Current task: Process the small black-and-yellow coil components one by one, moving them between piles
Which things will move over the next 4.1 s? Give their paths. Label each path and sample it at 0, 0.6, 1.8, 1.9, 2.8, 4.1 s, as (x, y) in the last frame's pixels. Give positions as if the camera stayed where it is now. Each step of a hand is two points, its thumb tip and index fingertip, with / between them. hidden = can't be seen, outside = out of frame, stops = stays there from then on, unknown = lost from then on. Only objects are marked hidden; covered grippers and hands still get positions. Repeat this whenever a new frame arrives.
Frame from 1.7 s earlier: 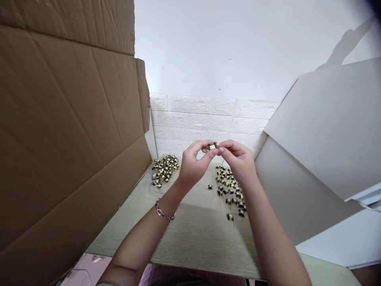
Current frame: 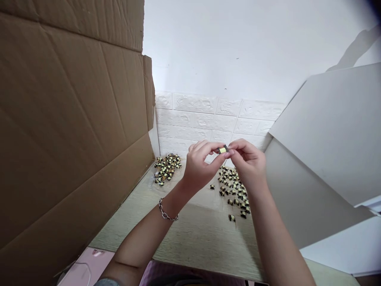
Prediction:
left hand: (229, 155)/(226, 149) (228, 153)/(225, 148) (218, 145)/(221, 147) stops

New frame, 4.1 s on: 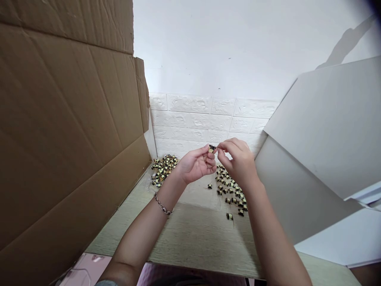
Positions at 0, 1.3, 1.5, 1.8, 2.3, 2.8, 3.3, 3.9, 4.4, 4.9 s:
small black-and-yellow coil: (212, 149) (218, 154) (208, 145) (210, 147) (211, 150) (211, 147) (212, 147) (213, 146) stops
left hand: (209, 146)/(214, 151) (219, 154)/(222, 156) (213, 148)/(211, 144) (214, 152)/(212, 145) (213, 153)/(212, 146) (213, 153)/(212, 146) (217, 152)/(215, 145) (217, 148)/(216, 143) (213, 145)/(217, 153) (214, 145)/(218, 150)
right hand: (220, 150)/(217, 151) (223, 148)/(218, 145) (223, 145)/(220, 144) (218, 148)/(216, 146) (215, 150)/(215, 152) (218, 149)/(215, 150) (220, 147)/(218, 148) (221, 148)/(219, 151) (221, 149)/(218, 153) (221, 150)/(217, 149)

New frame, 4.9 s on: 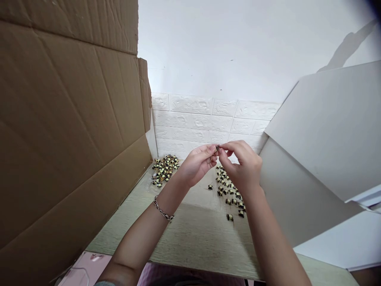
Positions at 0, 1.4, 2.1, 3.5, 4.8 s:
left hand: (216, 145)/(220, 150) (215, 146)/(219, 150) (216, 145)/(218, 155) (217, 147)/(222, 146) (224, 155)/(223, 146)
right hand: (223, 150)/(219, 150) (221, 152)/(217, 151) (222, 151)/(220, 153) (227, 150)/(224, 152) (227, 153)/(227, 150)

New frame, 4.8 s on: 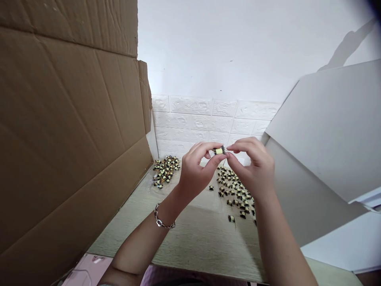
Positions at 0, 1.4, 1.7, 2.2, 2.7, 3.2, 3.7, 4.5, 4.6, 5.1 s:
small black-and-yellow coil: (219, 151) (218, 149) (217, 149) (217, 149) (217, 148) (216, 149) (218, 149) (200, 137) (206, 141) (219, 151)
left hand: (225, 156)/(223, 147) (214, 144)/(219, 157) (215, 144)/(218, 157) (216, 145)/(218, 153) (216, 146)/(220, 150) (213, 143)/(217, 156) (217, 146)/(221, 148) (203, 139)/(201, 134) (211, 145)/(207, 137) (222, 157)/(220, 146)
right hand: (228, 154)/(228, 151) (225, 153)/(222, 151) (225, 154)/(221, 149) (224, 153)/(219, 149) (223, 153)/(218, 150) (224, 153)/(219, 150) (222, 151)/(220, 152) (223, 151)/(219, 147) (223, 150)/(220, 142) (223, 152)/(219, 141)

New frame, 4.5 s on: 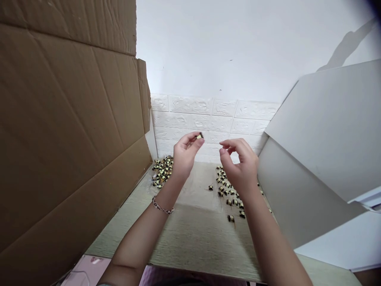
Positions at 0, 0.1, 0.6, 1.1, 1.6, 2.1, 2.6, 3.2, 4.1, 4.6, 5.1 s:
small black-and-yellow coil: (199, 137) (205, 141) (218, 151) (219, 150) (218, 155) (217, 160) (211, 152) stops
left hand: (203, 139)/(200, 134) (211, 145)/(206, 137) (222, 157)/(219, 146) (221, 155)/(221, 142) (215, 160)/(224, 147) (216, 165)/(224, 157) (216, 158)/(217, 151) (214, 156)/(214, 148) (216, 155)/(214, 148) stops
right hand: (222, 151)/(219, 146) (223, 150)/(219, 142) (223, 152)/(219, 141) (223, 149)/(218, 147) (220, 148)/(212, 153) (215, 152)/(211, 159) (230, 141)/(218, 146) (223, 148)/(219, 150) (223, 146)/(218, 149) (219, 145)/(217, 145) (220, 145)/(216, 146)

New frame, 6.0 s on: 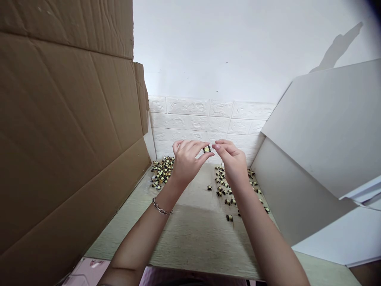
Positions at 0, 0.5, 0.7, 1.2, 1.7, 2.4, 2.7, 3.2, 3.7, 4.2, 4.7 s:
left hand: (212, 152)/(210, 146) (214, 154)/(212, 149) (215, 154)/(214, 149) (217, 155)/(215, 151) (217, 156)/(214, 153) (208, 155)/(207, 155) (206, 154)/(207, 152) (210, 148)/(214, 148) (211, 148)/(217, 149) (212, 150)/(217, 148) (214, 152)/(218, 153)
right hand: (216, 146)/(213, 148) (218, 145)/(217, 151) (219, 146)/(218, 151) (220, 147)/(219, 150) (218, 147)/(218, 150) (209, 153)/(208, 152) (207, 154)/(206, 154) (224, 144)/(220, 139) (217, 152)/(213, 149) (217, 153)/(212, 150) (217, 153)/(213, 153)

